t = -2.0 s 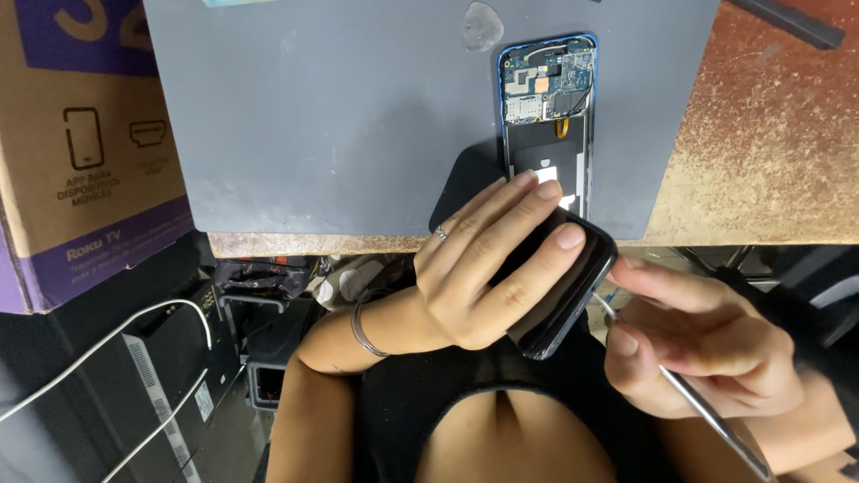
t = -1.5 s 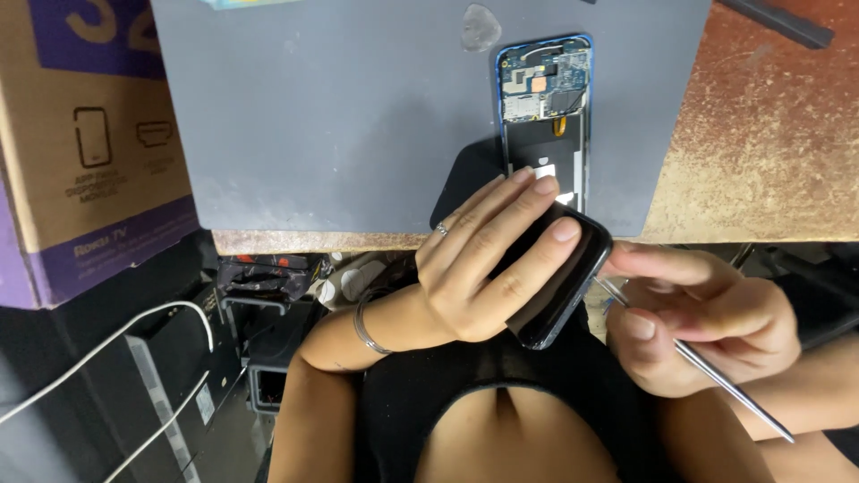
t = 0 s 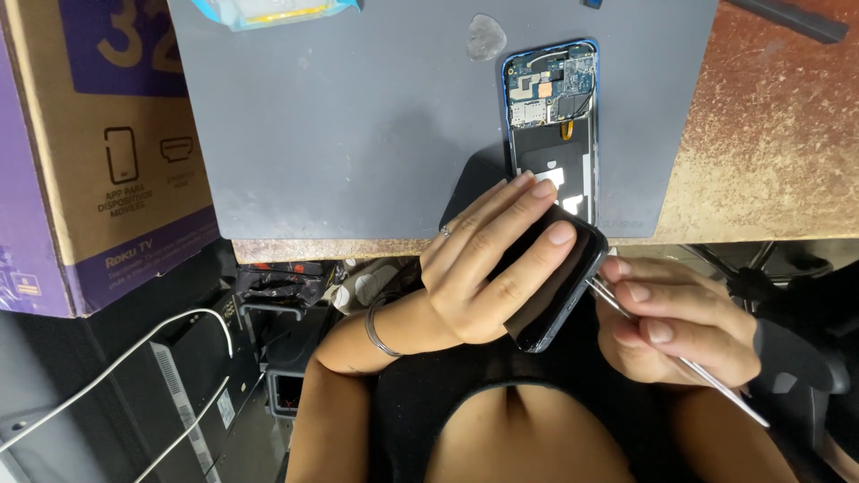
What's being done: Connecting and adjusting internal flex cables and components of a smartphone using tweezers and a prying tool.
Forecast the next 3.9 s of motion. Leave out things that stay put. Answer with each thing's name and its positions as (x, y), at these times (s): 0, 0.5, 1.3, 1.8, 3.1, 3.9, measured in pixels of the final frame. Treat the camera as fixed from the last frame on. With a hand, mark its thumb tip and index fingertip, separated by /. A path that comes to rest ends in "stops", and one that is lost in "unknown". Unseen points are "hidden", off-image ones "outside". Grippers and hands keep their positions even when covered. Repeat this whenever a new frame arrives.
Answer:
black phone screen assembly: (540, 275) (542, 276) (530, 276) (511, 322) (326, 245) (463, 211)
curved metal tweezers: (675, 352) (648, 347) (756, 287) (669, 368) hidden (751, 89)
left hand: (553, 257)/(563, 229) (554, 257)/(567, 226) (535, 262)/(542, 223) (502, 314)/(584, 263) (341, 248)/(380, 208) (494, 207)/(510, 157)
right hand: (621, 334)/(646, 324) (602, 326)/(623, 331) (699, 256)/(723, 258) (611, 329)/(627, 330) (761, 140)/(767, 141) (512, 242)/(516, 229)

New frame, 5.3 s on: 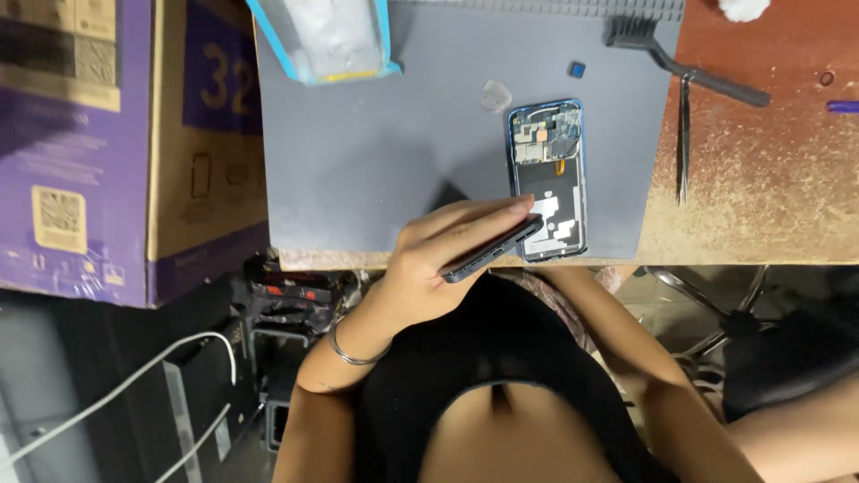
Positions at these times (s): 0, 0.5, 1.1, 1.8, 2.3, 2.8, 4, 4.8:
black phone screen assembly: (491, 251) (517, 262) (521, 263) (529, 265) (534, 263) (547, 257) (560, 242) (549, 262)
curved metal tweezers: (683, 141) (687, 134) (697, 294) (683, 263) (680, 254) (691, 301) (624, 356) (612, 221)
left hand: (505, 256)/(524, 210) (527, 255)/(548, 223) (544, 264)/(558, 233) (548, 264)/(564, 233) (551, 259)/(567, 229) (570, 258)/(572, 217) (546, 232)/(575, 201) (575, 252)/(579, 220)
right hand: (515, 254)/(493, 239) (678, 156)/(710, 131) (742, 297)/(725, 291) (719, 275)/(739, 263) (708, 263)/(712, 257) (719, 328)/(748, 310) (620, 375)/(646, 350) (637, 220)/(636, 208)

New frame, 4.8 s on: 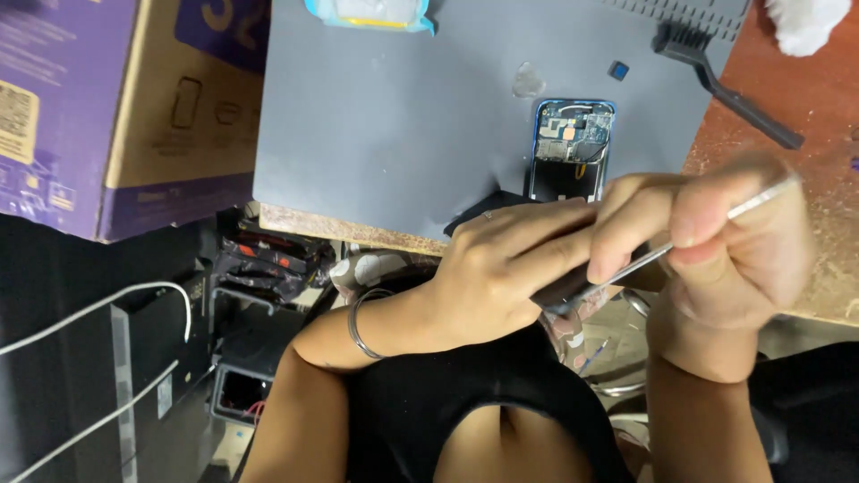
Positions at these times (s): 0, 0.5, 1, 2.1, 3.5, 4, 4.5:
black phone screen assembly: (564, 275) (566, 265) (572, 270) (569, 273) (530, 268) (534, 286) (528, 275)
curved metal tweezers: (685, 241) (684, 218) (713, 286) (697, 269) (620, 347) (710, 372) (640, 382)
left hand: (595, 269)/(608, 234) (604, 302)/(600, 243) (599, 264)/(617, 228) (591, 272)/(617, 237) (547, 263)/(569, 230) (553, 275)/(574, 251) (544, 270)/(568, 242)
right hand: (691, 246)/(688, 232) (712, 214)/(685, 209) (689, 303)/(649, 286) (711, 273)/(699, 271) (614, 357)/(606, 359) (692, 391)/(676, 387) (631, 389)/(567, 384)

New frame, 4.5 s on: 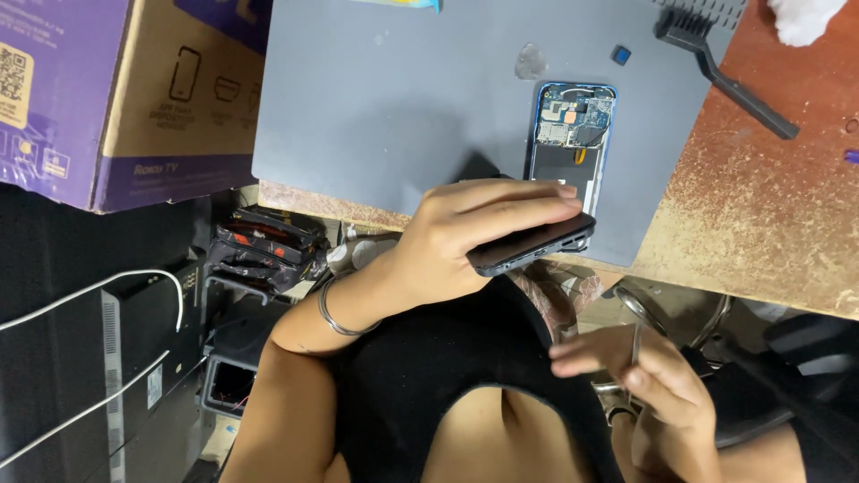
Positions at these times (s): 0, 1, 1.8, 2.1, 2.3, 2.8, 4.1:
black phone screen assembly: (529, 243) (489, 207) (512, 246) (526, 246) (515, 233) (476, 198) (466, 199)
curved metal tweezers: (635, 360) (715, 321) (711, 282) (717, 311) (713, 342) (692, 353) (667, 303)
left hand: (545, 238)/(570, 210) (519, 215)/(538, 174) (515, 228)/(532, 213) (529, 223)/(548, 213) (509, 199)/(532, 191) (440, 152)/(487, 149) (453, 160)/(489, 137)
right hand: (626, 365)/(562, 363) (684, 336)/(668, 311) (718, 311)/(715, 275) (655, 317)/(713, 293) (657, 329)/(697, 310) (640, 345)/(667, 324) (656, 327)/(660, 297)

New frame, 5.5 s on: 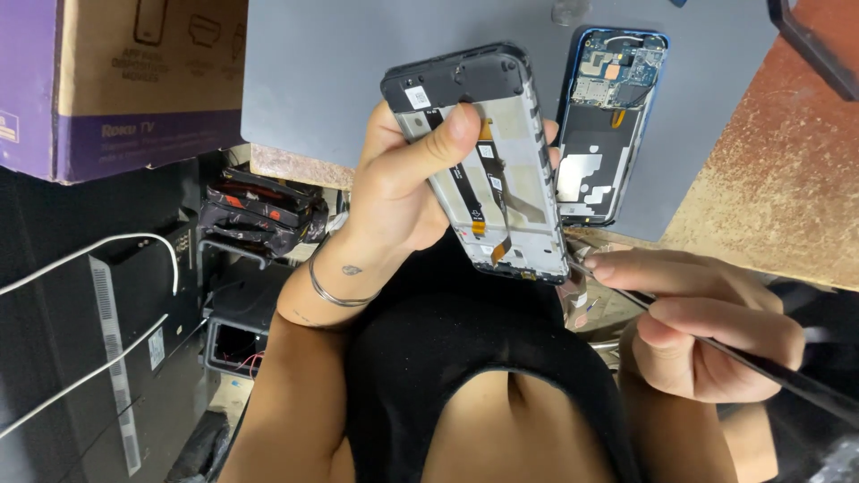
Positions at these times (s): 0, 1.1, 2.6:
black phone screen assembly: (483, 164) (504, 172) (474, 135)
curved metal tweezers: (711, 342) (696, 370) (713, 376)
left hand: (471, 119)/(510, 85) (499, 129)/(530, 94) (415, 50)/(472, 44)
right hand: (655, 328)/(673, 308) (642, 350)/(653, 324) (666, 367)/(690, 354)

